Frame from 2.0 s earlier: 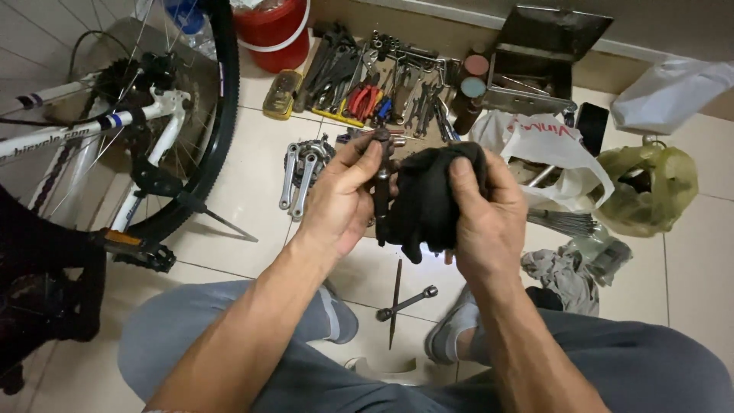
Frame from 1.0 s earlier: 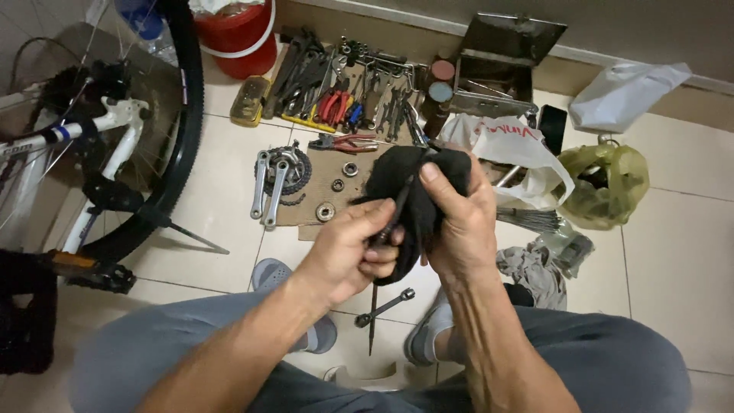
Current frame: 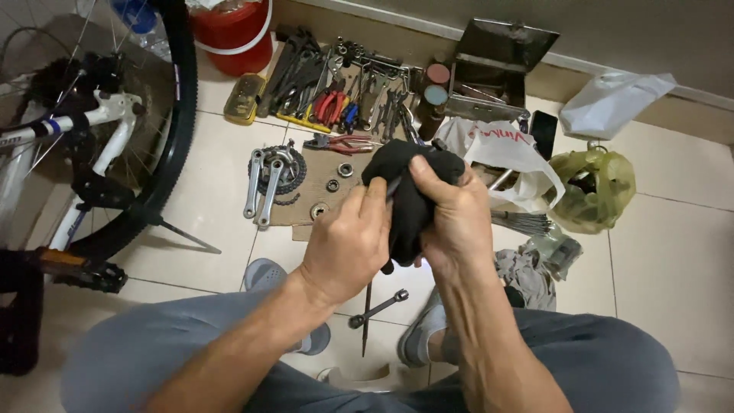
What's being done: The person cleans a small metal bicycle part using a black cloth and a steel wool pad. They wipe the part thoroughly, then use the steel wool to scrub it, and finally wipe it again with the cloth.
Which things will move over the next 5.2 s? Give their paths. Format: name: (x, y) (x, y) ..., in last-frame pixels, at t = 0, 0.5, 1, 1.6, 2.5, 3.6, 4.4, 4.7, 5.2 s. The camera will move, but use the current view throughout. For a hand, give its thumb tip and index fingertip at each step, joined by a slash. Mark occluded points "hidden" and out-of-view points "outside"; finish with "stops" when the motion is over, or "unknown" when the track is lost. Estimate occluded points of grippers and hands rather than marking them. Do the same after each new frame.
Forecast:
dark metal bicycle spindle: (392, 189) (406, 167) (381, 163) (415, 190) (363, 157) (396, 207) (343, 199) (380, 200) (389, 204)
black cloth: (409, 195) (415, 202) (421, 187) (412, 208) (392, 233) (415, 246) (419, 240) (440, 198) (417, 203)
left hand: (389, 202)/(387, 184) (391, 186)/(391, 180) (381, 184)/(372, 174) (407, 209)/(404, 205) (373, 172)/(367, 153) (392, 201)/(399, 194) (349, 174)/(358, 159) (382, 194)/(391, 178) (382, 206)/(397, 184)
right hand: (417, 159)/(423, 163) (428, 159)/(432, 160) (484, 144)/(437, 132) (437, 175)/(435, 159) (400, 215)/(400, 189) (401, 230)/(412, 201) (428, 214)/(442, 187) (447, 176)/(471, 136) (405, 191)/(399, 175)

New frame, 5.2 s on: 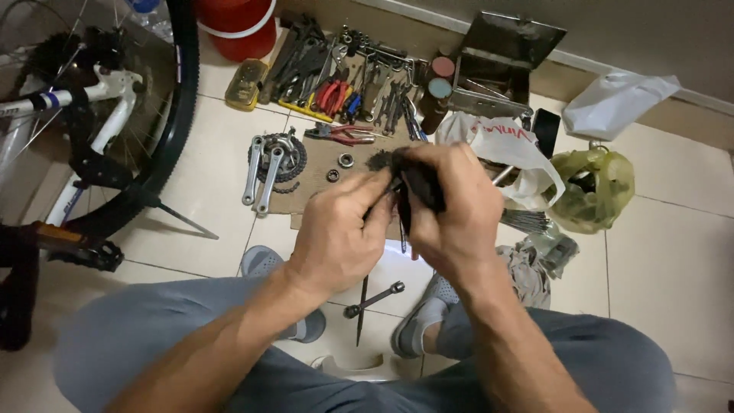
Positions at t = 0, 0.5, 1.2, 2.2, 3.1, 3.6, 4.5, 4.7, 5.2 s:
dark metal bicycle spindle: (393, 189) (383, 176) (386, 184) (379, 185) (372, 184) (371, 190) (325, 175) (346, 178) (351, 246)
black cloth: (421, 189) (419, 188) (414, 195) (413, 201) (406, 210) (405, 210) (348, 276) (369, 266) (378, 288)
left hand: (386, 191)/(402, 170) (381, 186)/(400, 173) (393, 189)/(402, 170) (388, 190)/(391, 162) (389, 185)/(390, 158) (390, 190)/(388, 162) (303, 128)/(303, 114) (315, 138)/(297, 113) (362, 251)/(356, 247)
right hand: (409, 177)/(405, 160) (412, 174)/(424, 164) (409, 191)/(415, 183) (405, 191)/(413, 184) (413, 185)/(433, 170) (404, 193)/(420, 180) (349, 234)/(359, 212) (382, 224)/(386, 212) (365, 254)/(363, 238)

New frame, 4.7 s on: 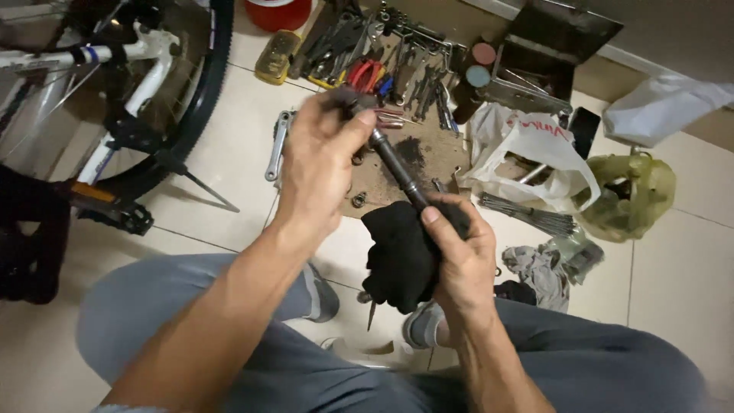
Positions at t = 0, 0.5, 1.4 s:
dark metal bicycle spindle: (391, 161) (384, 232) (373, 196)
black cloth: (404, 255) (408, 277) (401, 295)
left hand: (366, 115)/(347, 87) (396, 238)/(388, 234) (391, 172)/(393, 183)
right hand: (422, 212)/(427, 200) (398, 242)/(396, 224) (398, 259)/(403, 263)

